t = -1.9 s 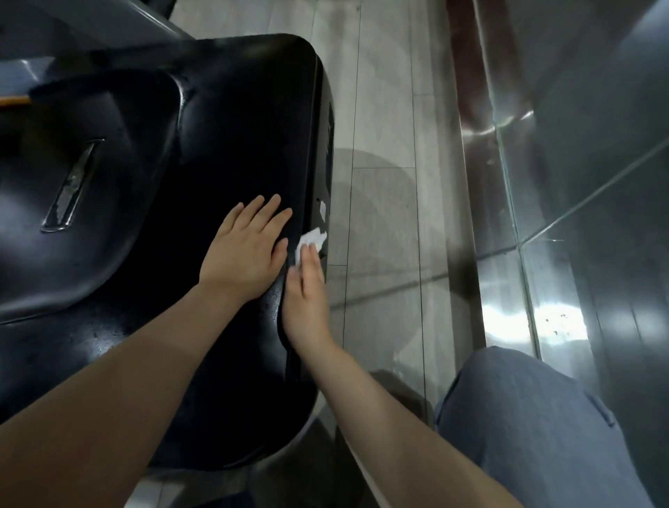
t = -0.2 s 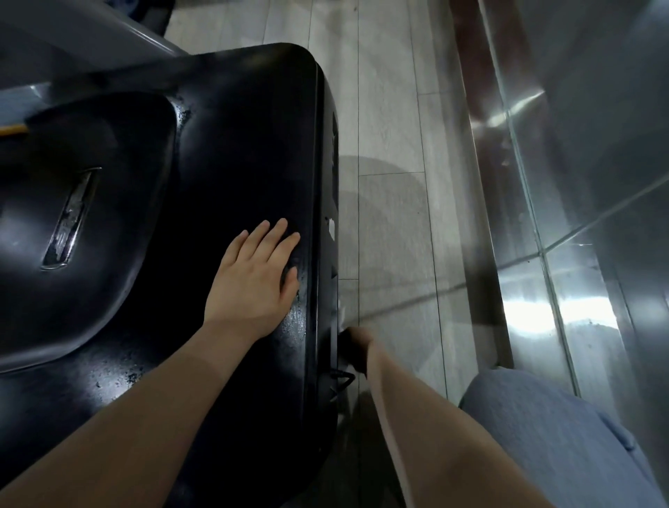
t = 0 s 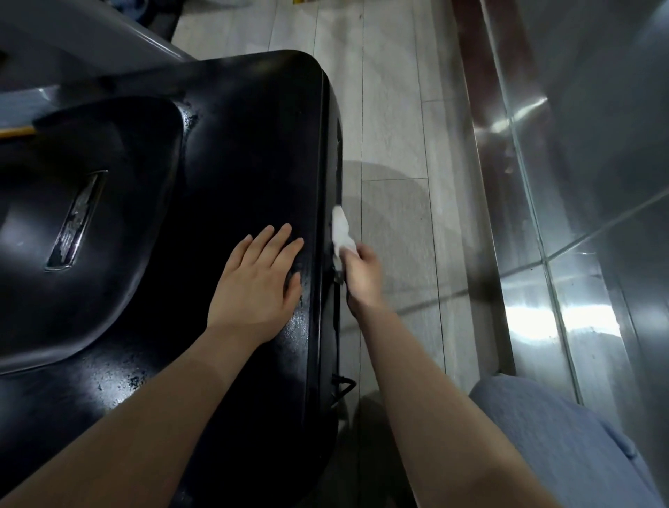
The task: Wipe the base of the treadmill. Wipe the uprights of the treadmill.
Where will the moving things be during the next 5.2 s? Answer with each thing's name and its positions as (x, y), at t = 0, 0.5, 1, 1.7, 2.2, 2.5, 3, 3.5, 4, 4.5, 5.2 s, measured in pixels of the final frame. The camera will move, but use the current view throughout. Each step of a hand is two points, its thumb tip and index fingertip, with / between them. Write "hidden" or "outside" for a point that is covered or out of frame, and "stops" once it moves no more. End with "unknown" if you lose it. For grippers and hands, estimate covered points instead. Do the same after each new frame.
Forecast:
white cleaning wipe: (342, 233) (346, 243) (344, 241) (338, 163) (342, 196) (347, 149) (353, 226) (403, 255) (477, 85) outside outside
left hand: (295, 271)/(294, 240) (296, 272)/(295, 239) (297, 273)/(294, 233) (299, 272)/(287, 230) (312, 216)/(304, 174) (315, 202)/(311, 164) (314, 202)/(309, 166) (330, 206)/(320, 170) (398, 127)/(383, 122) outside outside
right hand: (344, 254)/(341, 250) (342, 256)/(338, 262) (339, 239)/(335, 251) (331, 172)/(327, 175) (345, 198)/(343, 198) (342, 148)/(339, 150) (363, 217)/(361, 215) (415, 246)/(413, 248) (516, 89)/(506, 94) outside outside

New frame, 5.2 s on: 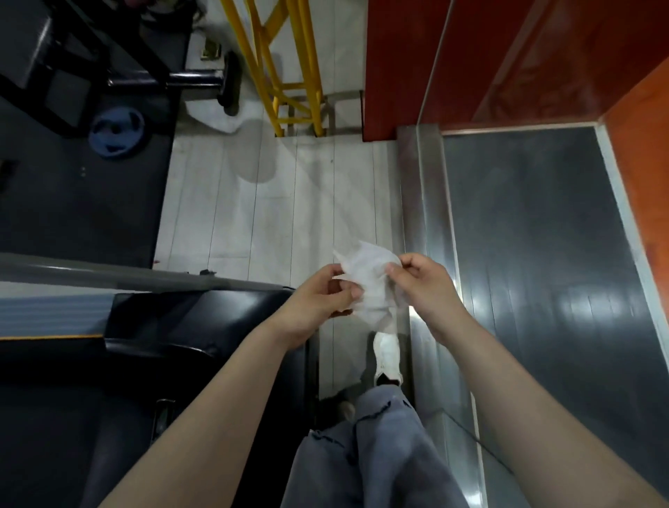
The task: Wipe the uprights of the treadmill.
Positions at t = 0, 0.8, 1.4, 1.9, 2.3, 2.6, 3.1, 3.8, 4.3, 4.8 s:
white cleaning wipe: (370, 280) (289, 45) (136, 36) (168, 132) (215, 252) (236, 327) (276, 404) (317, 355) (318, 343) (318, 332)
left hand: (361, 289)/(361, 273) (289, 56)/(292, 57) (157, 51)/(136, 40) (192, 189)/(182, 187) (267, 284)/(262, 292) (291, 309)/(294, 327) (314, 341)/(315, 357) (316, 388)/(313, 401) (306, 396)/(304, 398) (295, 393)/(301, 415)
right hand: (388, 263)/(387, 271) (300, 24)/(303, 9) (159, 42)/(156, 44) (166, 119)/(172, 119) (201, 246)/(210, 244) (230, 316)/(229, 329) (284, 383)/(274, 403) (314, 349)/(317, 357) unknown

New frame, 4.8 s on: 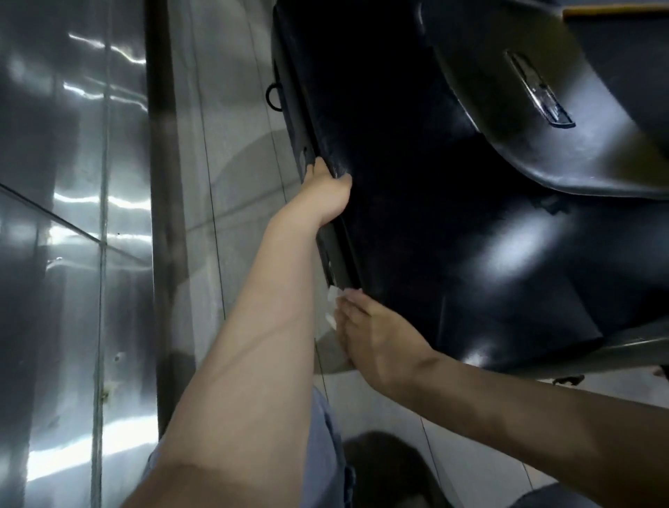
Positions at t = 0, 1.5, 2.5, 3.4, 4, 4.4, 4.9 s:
white cleaning wipe: (334, 305) (657, 200) (562, 140) (665, 177) outside outside (597, 278)
left hand: (349, 174)/(327, 161) (437, 190)/(426, 152) (502, 210)/(492, 166) (490, 201)/(469, 163) (481, 203)/(470, 161) (472, 214)/(492, 178) (399, 246)/(375, 203)
right hand: (356, 361)/(330, 314) (667, 226)/(657, 218) (552, 160)/(529, 163) (663, 186)/(660, 179) (666, 227)/outside outside (573, 302)/(611, 284)

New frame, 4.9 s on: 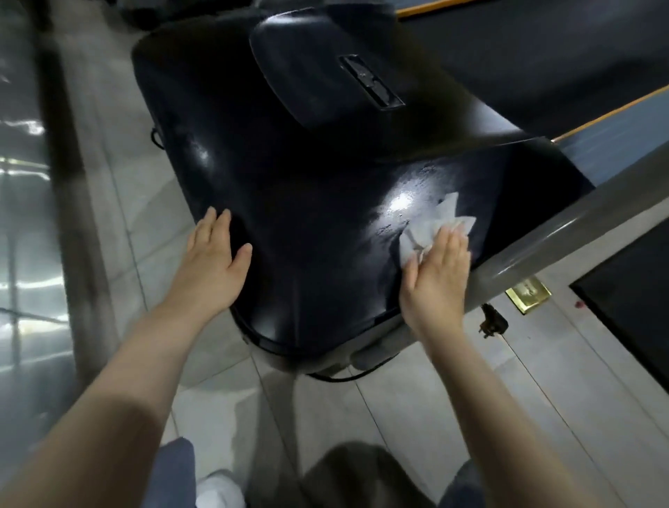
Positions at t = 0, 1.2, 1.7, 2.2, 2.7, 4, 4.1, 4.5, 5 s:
white cleaning wipe: (432, 228) (243, 326) (271, 368) (329, 365) (445, 298) (380, 345) (375, 359) (384, 353) (505, 248)
left hand: (247, 242)/(223, 210) (152, 344)/(175, 316) (198, 318)/(210, 298) (292, 307)/(285, 272) (314, 297)/(296, 252) (370, 293)/(369, 251) (371, 294)/(369, 251) (371, 295)/(371, 250) (456, 308)/(461, 263)
right hand: (416, 253)/(448, 231) (260, 358)/(270, 337) (311, 380)/(264, 373) (375, 350)/(335, 354) (444, 311)/(435, 296) (409, 363)/(397, 359) (395, 374)/(386, 367) (410, 377)/(410, 375) (524, 284)/(509, 271)

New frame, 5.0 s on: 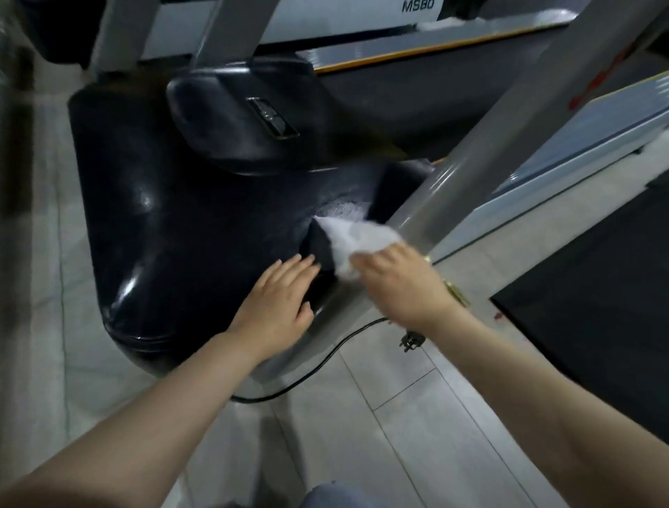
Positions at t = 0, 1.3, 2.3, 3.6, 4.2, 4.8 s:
white cleaning wipe: (355, 243) outside outside outside outside outside
left hand: (309, 298)/(317, 258) (525, 136)/(500, 78) outside outside outside outside
right hand: (372, 274)/(365, 265) outside outside outside outside outside

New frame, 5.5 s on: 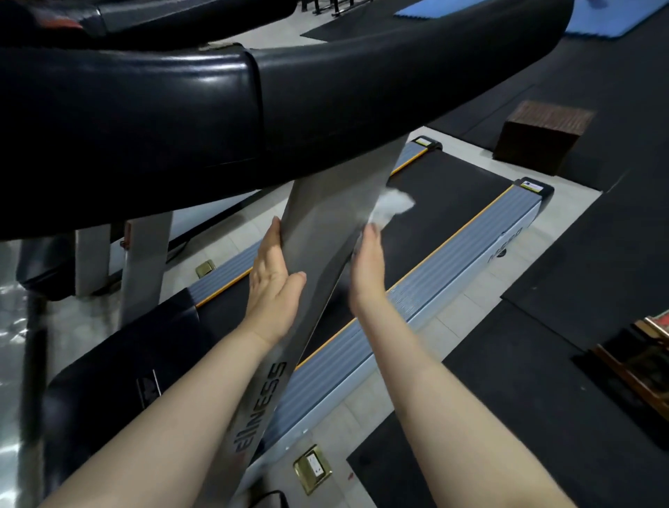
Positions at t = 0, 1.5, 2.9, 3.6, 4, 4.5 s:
white cleaning wipe: (388, 208) (287, 405) (232, 506) outside outside outside
left hand: (299, 275)/(276, 220) (236, 411)/(219, 388) (169, 504)/(186, 488) outside outside outside
right hand: (366, 224)/(353, 215) (292, 402)/(265, 403) (231, 501)/(227, 505) outside outside outside

